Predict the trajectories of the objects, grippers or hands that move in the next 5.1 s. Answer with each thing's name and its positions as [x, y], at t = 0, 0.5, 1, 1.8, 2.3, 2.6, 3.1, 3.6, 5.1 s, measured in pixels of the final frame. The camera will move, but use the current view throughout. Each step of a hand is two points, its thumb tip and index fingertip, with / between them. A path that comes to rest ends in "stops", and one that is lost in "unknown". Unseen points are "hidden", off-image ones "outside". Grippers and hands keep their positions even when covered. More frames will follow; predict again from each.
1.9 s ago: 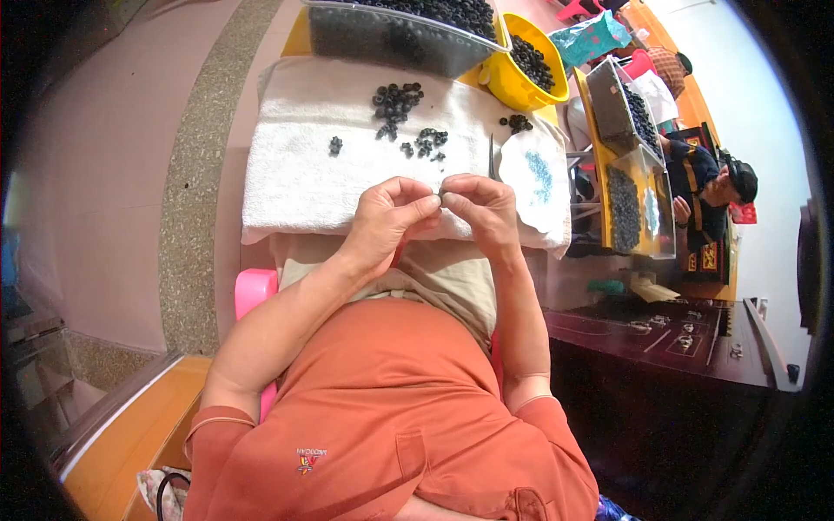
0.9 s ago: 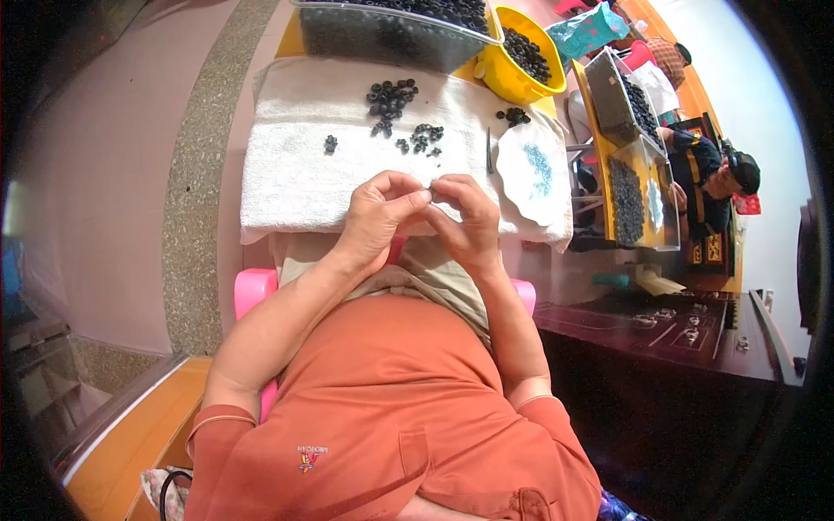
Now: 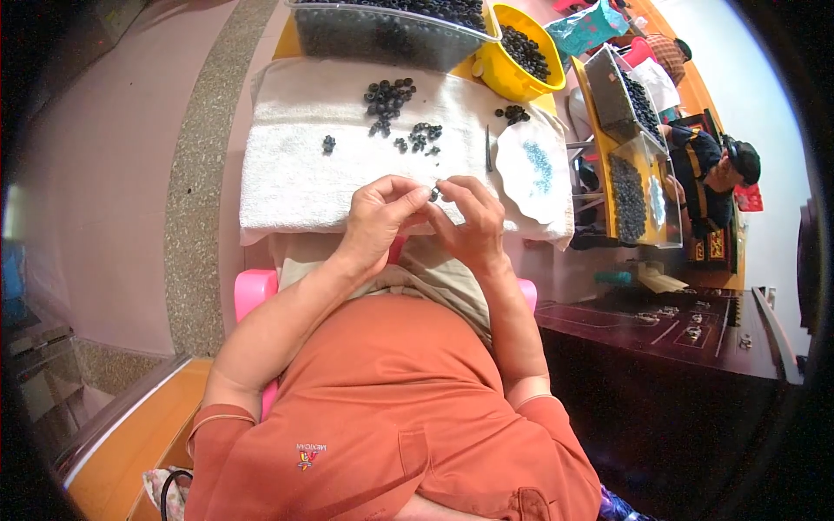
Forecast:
small black plastic cap: hidden hidden hidden hidden hidden hidden hidden [381, 112] [426, 187]
right hand: [433, 202]/[443, 185] [433, 207]/[443, 192] [525, 111]/[537, 105] [443, 140]/[442, 128] [405, 119]/[397, 109] [401, 113]/[391, 104] [393, 118]/[387, 107] [394, 121]/[388, 114] [427, 198]/[426, 183]

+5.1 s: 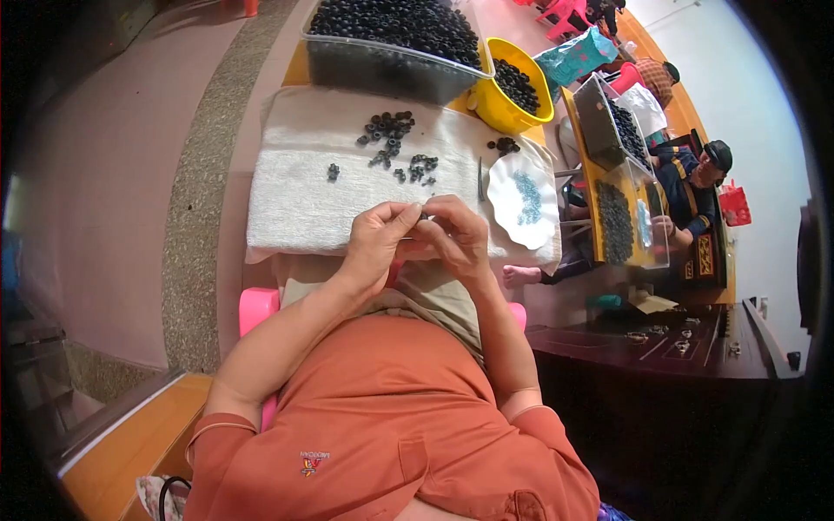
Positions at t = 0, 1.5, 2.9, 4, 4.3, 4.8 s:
small black plastic cap: [424, 215] [442, 222] [428, 238] [435, 243] stops
left hand: [413, 208]/[423, 214] [404, 205]/[403, 199] [425, 235]/[422, 228] [430, 239]/[430, 236] stops
right hand: [423, 225]/[423, 211] [445, 229]/[446, 213] [423, 250]/[427, 238] [520, 221]/[519, 217] [518, 220]/[517, 213] [521, 200]/[514, 195]

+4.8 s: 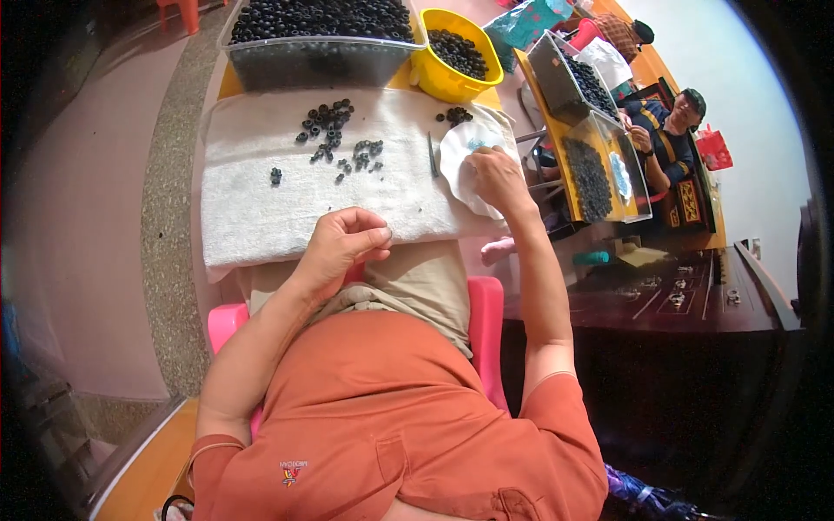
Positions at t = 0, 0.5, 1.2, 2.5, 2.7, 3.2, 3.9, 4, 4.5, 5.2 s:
small black plastic insert: hidden hidden hidden [341, 179] [341, 179] [352, 182] [384, 183] [385, 183] [384, 188] [391, 193]
right hand: [481, 170]/[473, 165] [476, 169]/[472, 162] [415, 226]/[412, 224] [394, 203]/[388, 195] [361, 187]/[353, 174] [362, 185]/[362, 180] [395, 191]/[390, 178] [395, 191]/[391, 179] [393, 193]/[390, 189] [398, 197]/[396, 193]

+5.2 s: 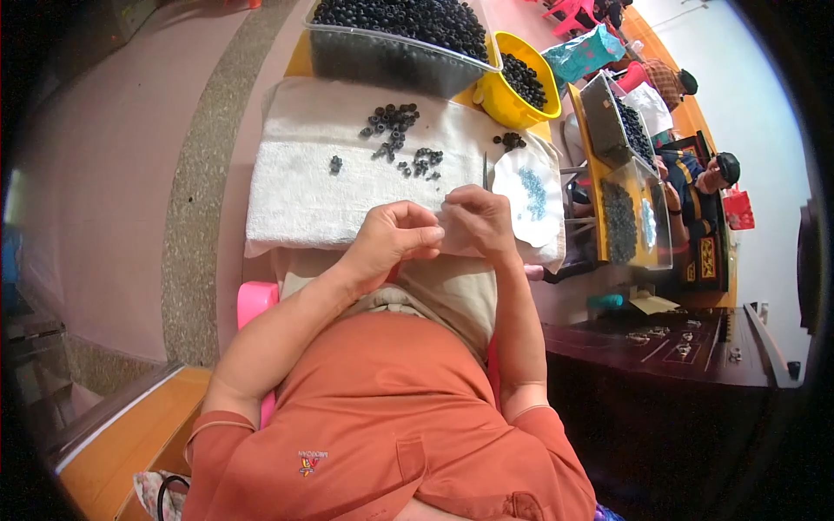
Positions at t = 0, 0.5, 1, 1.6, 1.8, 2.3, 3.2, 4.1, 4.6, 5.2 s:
small black plastic insert: [444, 203] [441, 224] [439, 226] hidden hidden hidden hidden hidden hidden hidden
right hand: [449, 208]/[447, 204] [447, 228]/[444, 226] [445, 235]/[442, 227] [434, 242]/[434, 221] [431, 244]/[431, 224] [430, 237]/[436, 217] [434, 233]/[440, 217] [442, 227]/[449, 210] [560, 91]/[571, 86] [442, 166]/[444, 152]

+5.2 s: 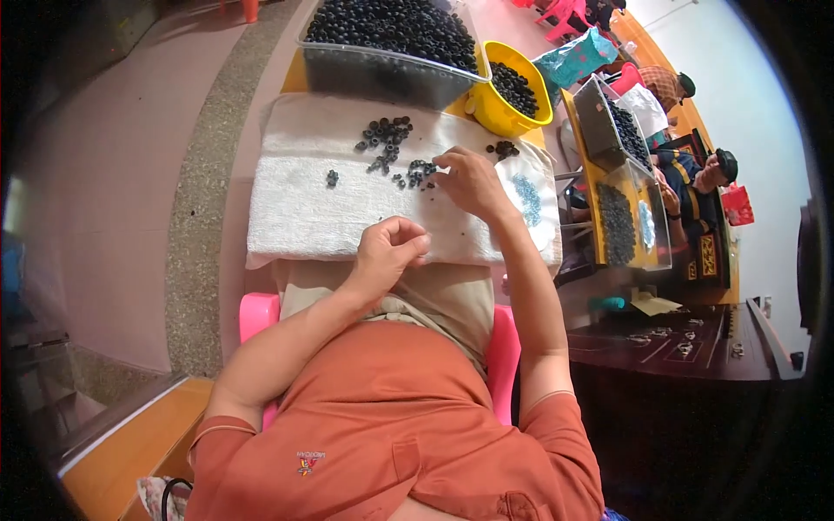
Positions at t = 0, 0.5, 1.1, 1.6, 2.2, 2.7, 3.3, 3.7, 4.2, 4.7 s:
small black plastic cap: hidden hidden hidden hidden [393, 158] [413, 156] [418, 212] [416, 215] [422, 228] [425, 234]
left hand: [427, 240]/[426, 236] [428, 237]/[424, 235] [428, 234]/[425, 233] [428, 236]/[425, 234] [427, 233]/[424, 231] [422, 227]/[420, 227] [409, 215]/[415, 215] [413, 221]/[414, 216] [416, 226]/[416, 220] [420, 232]/[420, 227]
right hand: [437, 177]/[439, 162] [408, 176]/[404, 164] [402, 148]/[395, 141] [403, 157]/[396, 144] [407, 165]/[399, 155] [417, 167]/[413, 154] [419, 225]/[418, 210] [419, 232]/[418, 215] [492, 228]/[491, 214] [527, 213]/[524, 208]

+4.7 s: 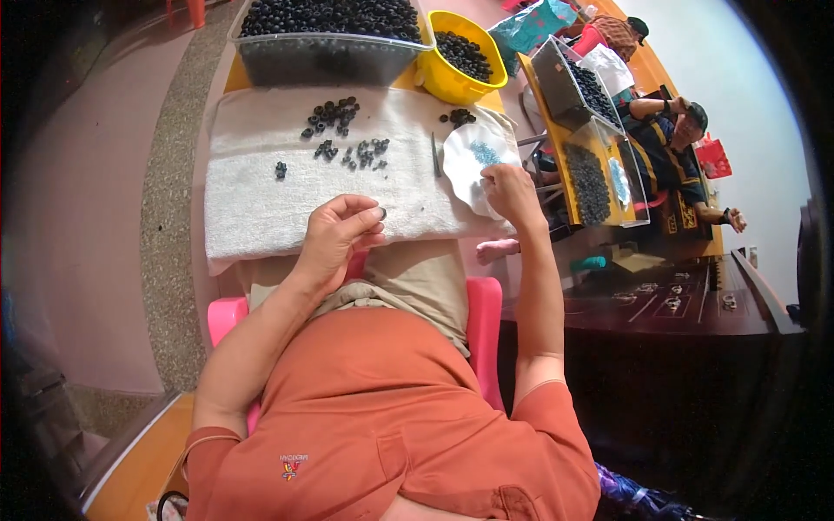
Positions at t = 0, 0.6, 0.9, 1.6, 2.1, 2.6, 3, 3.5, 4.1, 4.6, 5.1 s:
small black plastic cap: [382, 214] [383, 215] [386, 216] [399, 227] [392, 218] [392, 215] [390, 213] [390, 214] [391, 213] [390, 212] [411, 242]
left hand: [375, 212]/[375, 207] [378, 212]/[377, 207] [379, 213]/[380, 210] [392, 227]/[396, 222] [384, 219]/[386, 217] [383, 215]/[384, 209] [383, 212]/[383, 204] [383, 214]/[384, 206] [384, 213]/[384, 207] [383, 213]/[383, 207] [409, 242]/[409, 237]
right hand: [491, 181]/[487, 176] [486, 175]/[481, 173] [484, 170]/[478, 162] [406, 228]/[404, 225] [397, 225]/[394, 217] [401, 210]/[395, 202] [397, 150]/[392, 139] [396, 161]/[397, 153] [387, 154]/[387, 145] [387, 154]/[387, 147] [364, 187]/[355, 176]

